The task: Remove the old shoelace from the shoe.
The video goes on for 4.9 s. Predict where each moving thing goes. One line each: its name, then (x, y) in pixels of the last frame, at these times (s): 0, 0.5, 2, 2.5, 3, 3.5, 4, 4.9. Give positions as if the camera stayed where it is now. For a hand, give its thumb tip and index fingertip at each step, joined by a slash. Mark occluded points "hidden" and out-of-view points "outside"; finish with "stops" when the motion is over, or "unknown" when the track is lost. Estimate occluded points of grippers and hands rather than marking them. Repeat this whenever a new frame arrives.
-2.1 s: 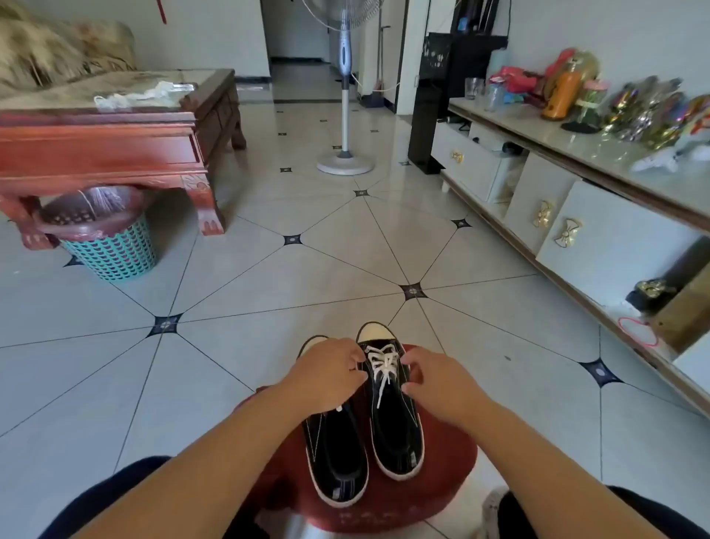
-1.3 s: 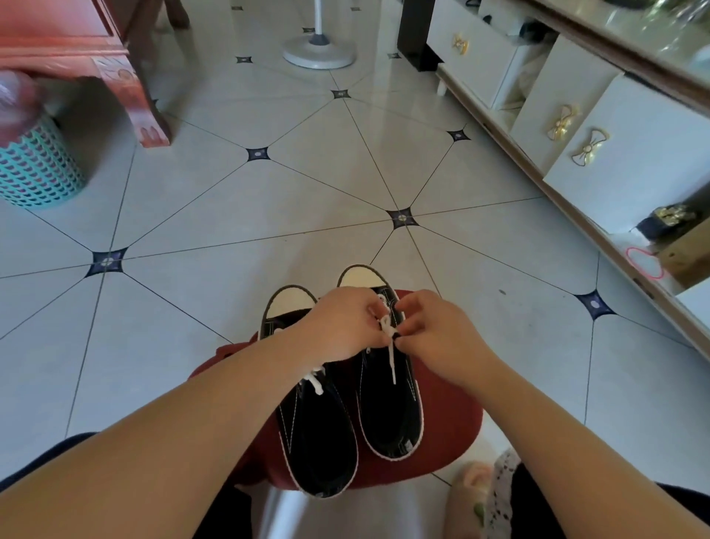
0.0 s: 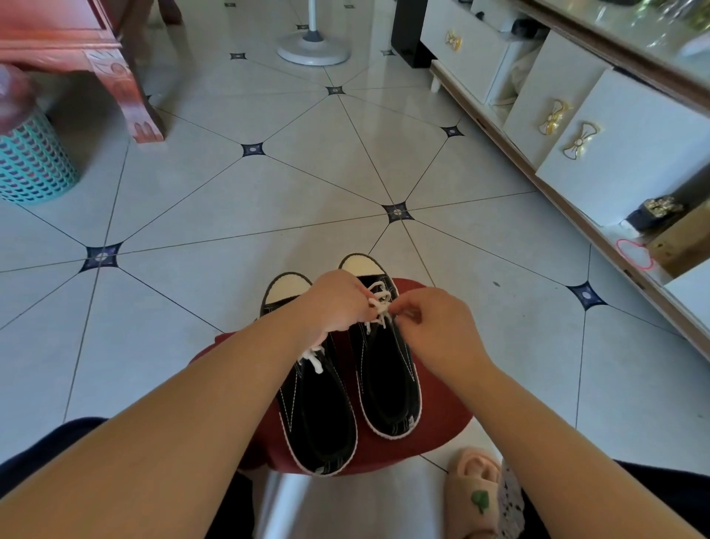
left hand: (378, 307)/(379, 301) (371, 308)/(373, 305) (382, 313)/(384, 301) (382, 278)/(384, 280) (386, 326)/(375, 291) (373, 309)/(377, 302) (368, 300)/(367, 297) (381, 333)/(358, 256)
right hand: (400, 309)/(384, 307) (373, 309)/(381, 320) (408, 320)/(408, 290) (416, 330)/(408, 305) (391, 314)/(400, 315) (428, 307)/(470, 260) (405, 329)/(409, 300) (386, 299)/(394, 301)

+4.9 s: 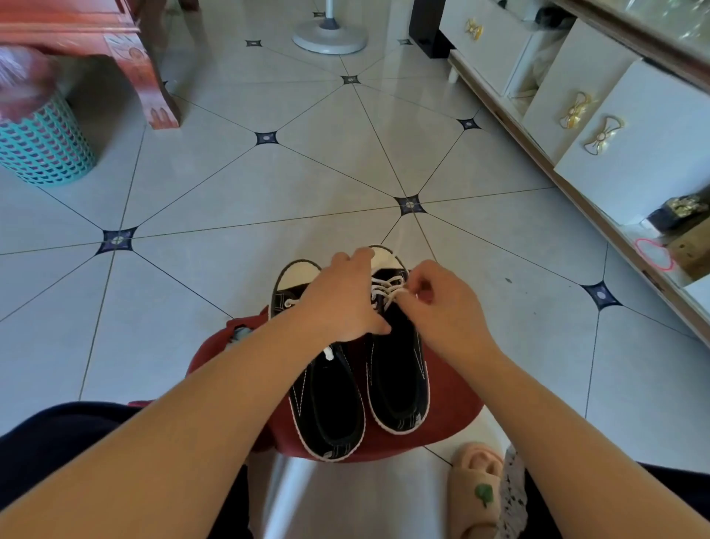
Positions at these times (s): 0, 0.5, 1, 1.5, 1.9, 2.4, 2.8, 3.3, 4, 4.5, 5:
white shoelace: (388, 291) (410, 287) (444, 304) (405, 289) (381, 287) (375, 285) (370, 293) (396, 285) (411, 290) (402, 298) (396, 289)
left hand: (392, 322)/(371, 245) (368, 316)/(382, 278) (384, 311)/(398, 279) (395, 284)/(394, 283) (380, 249)/(385, 260) (377, 215)/(374, 226) (336, 264)/(350, 236) (354, 304)/(364, 298) (360, 309)/(370, 297) (370, 305)/(379, 275) (380, 273)/(378, 276)
right hand: (399, 289)/(407, 290) (462, 243)/(460, 237) (481, 245)/(474, 246) (390, 322)/(401, 300) (424, 324)/(421, 314) (421, 322)/(416, 311) (404, 312)/(395, 272) (431, 275)/(426, 271) (477, 244)/(465, 258) (443, 281)/(430, 273) (427, 312)/(432, 321)

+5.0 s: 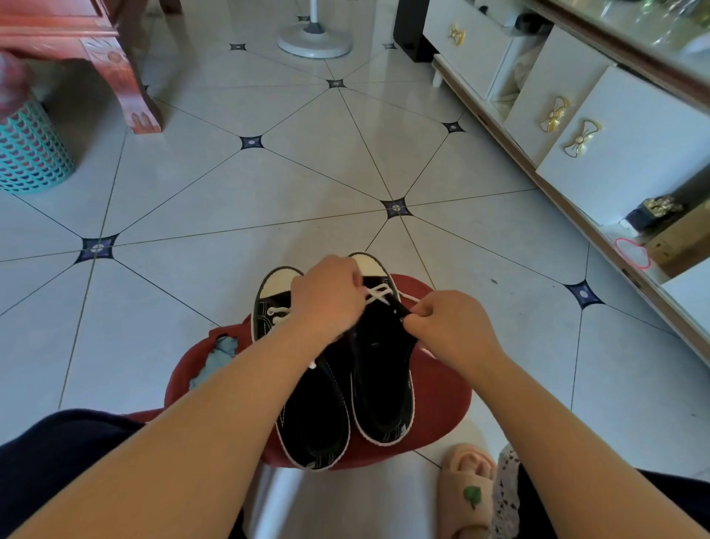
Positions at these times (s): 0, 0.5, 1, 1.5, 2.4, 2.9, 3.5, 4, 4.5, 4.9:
white shoelace: (379, 295) (379, 296) (403, 304) (394, 312) (390, 310) (346, 297) (370, 303) (379, 298) (400, 292) (377, 313)
left hand: (363, 279)/(361, 282) (376, 287)/(373, 289) (393, 302)/(404, 280) (399, 332)/(395, 298) (388, 299)/(392, 291) (313, 251)/(332, 247) (364, 300)/(356, 301) (353, 304)/(352, 309) (352, 304)/(356, 293) (363, 305)/(359, 298)
right hand: (410, 316)/(415, 326) (402, 320)/(408, 326) (400, 327)/(418, 336) (403, 324)/(410, 332) (403, 323)/(405, 331) (406, 323)/(403, 330) (377, 300)/(376, 297) (382, 290)/(380, 280) (472, 257)/(458, 251) (359, 308)/(364, 292)

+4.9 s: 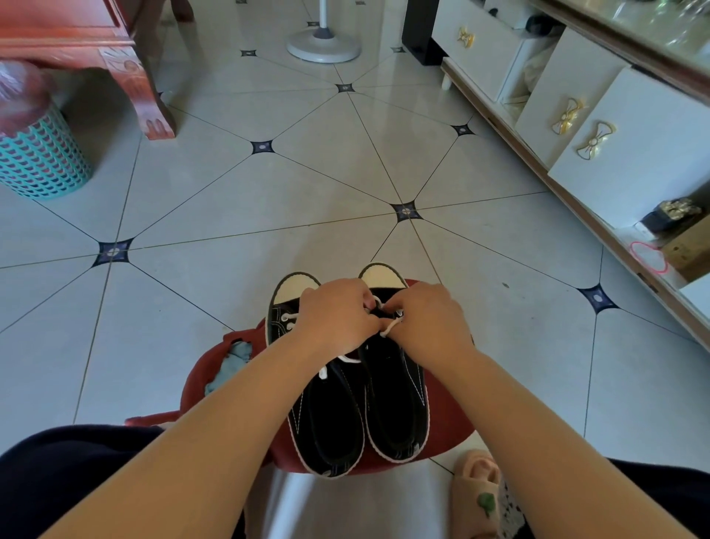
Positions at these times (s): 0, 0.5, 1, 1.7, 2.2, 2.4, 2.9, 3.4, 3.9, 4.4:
white shoelace: (390, 318) (410, 298) (398, 305) (370, 303) (401, 301) (399, 302) (386, 307) (362, 306) (377, 331) (419, 284)
left hand: (377, 310)/(373, 303) (370, 307)/(373, 293) (371, 290)/(377, 296) (346, 235)/(362, 238) (392, 293)/(383, 284) (366, 284)/(367, 295) (381, 299)/(382, 284) (350, 242)/(365, 256) (382, 289)/(380, 290) (369, 300)/(368, 289)
right hand: (373, 313)/(377, 297) (445, 283)/(443, 268) (412, 329)/(413, 329) (418, 326)/(413, 316) (413, 327)/(410, 325) (415, 328)/(414, 328) (413, 328)/(410, 320) (414, 328)/(410, 323) (389, 302)/(379, 291) (444, 259)/(436, 254)

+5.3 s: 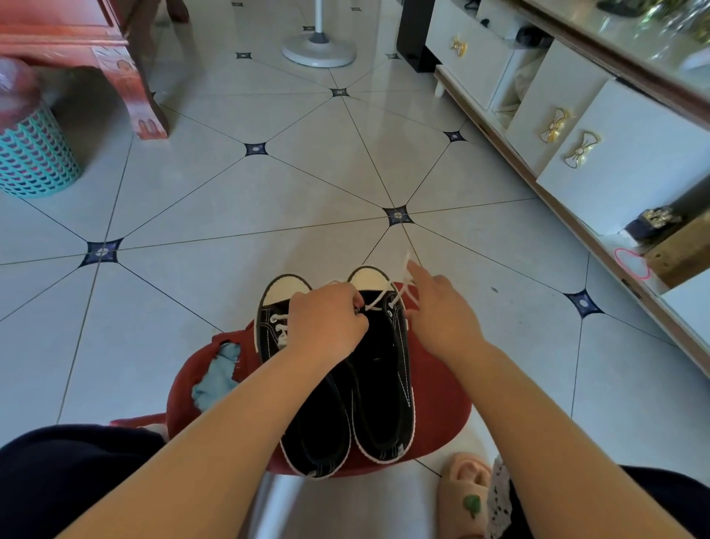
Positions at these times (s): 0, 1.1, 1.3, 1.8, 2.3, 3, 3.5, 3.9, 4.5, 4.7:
black canvas sneaker: (379, 365) (380, 365) (379, 363) (381, 369) (385, 377) (328, 454) stops
black canvas sneaker: (314, 395) (314, 395) (314, 395) (314, 395) (314, 395) (297, 385) stops
white shoelace: (393, 295) (398, 331) (398, 334) (446, 267) (424, 271) (405, 335) stops
white shoelace: (281, 328) (281, 328) (281, 328) (281, 328) (281, 328) (281, 328) (286, 354) (289, 353) (282, 358) (292, 367)
left hand: (359, 303)/(362, 292) (355, 301)/(356, 292) (356, 300)/(357, 290) (350, 304)/(353, 295) (359, 297)/(359, 299) (276, 323)/(285, 305) (289, 316)/(289, 307) (305, 333)/(299, 321) (289, 337)/(276, 301) (288, 359)/(297, 312)
right hand: (408, 306)/(406, 259) (385, 312)/(410, 324) (374, 296)/(405, 322) (449, 244)/(449, 253) (429, 258)/(434, 267) (395, 296)/(381, 289) (290, 344)/(304, 346) (298, 334)/(306, 349) (305, 346)/(291, 312) (310, 346)/(297, 321)

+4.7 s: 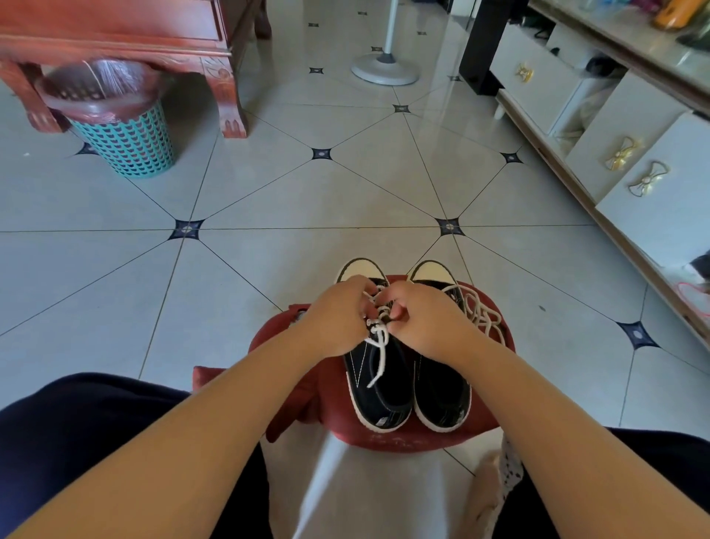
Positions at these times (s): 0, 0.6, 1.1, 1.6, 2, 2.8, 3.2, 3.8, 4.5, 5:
black canvas sneaker: (375, 348) (375, 348) (353, 355) (349, 356) (349, 358) (363, 362) stops
white shoelace: (377, 327) (376, 321) (370, 311) (363, 323) (361, 323) (374, 324) (388, 326) (379, 323) (370, 322) (378, 320)
left hand: (366, 325)/(376, 288) (367, 321)/(374, 319) (359, 305)/(361, 303) (341, 312)/(341, 290) (345, 333)/(351, 323) (352, 337)/(360, 323) (351, 332)/(357, 321) (359, 328)/(368, 318) (344, 310)/(352, 311) (360, 315)/(378, 309)
right hand: (387, 316)/(376, 295) (395, 303)/(386, 307) (390, 288)/(380, 309) (379, 319)/(372, 317) (370, 316)/(370, 320) (396, 291)/(386, 293) (448, 247)/(448, 251) (393, 335)/(390, 327) (413, 287)/(406, 275) (389, 314)/(387, 319)

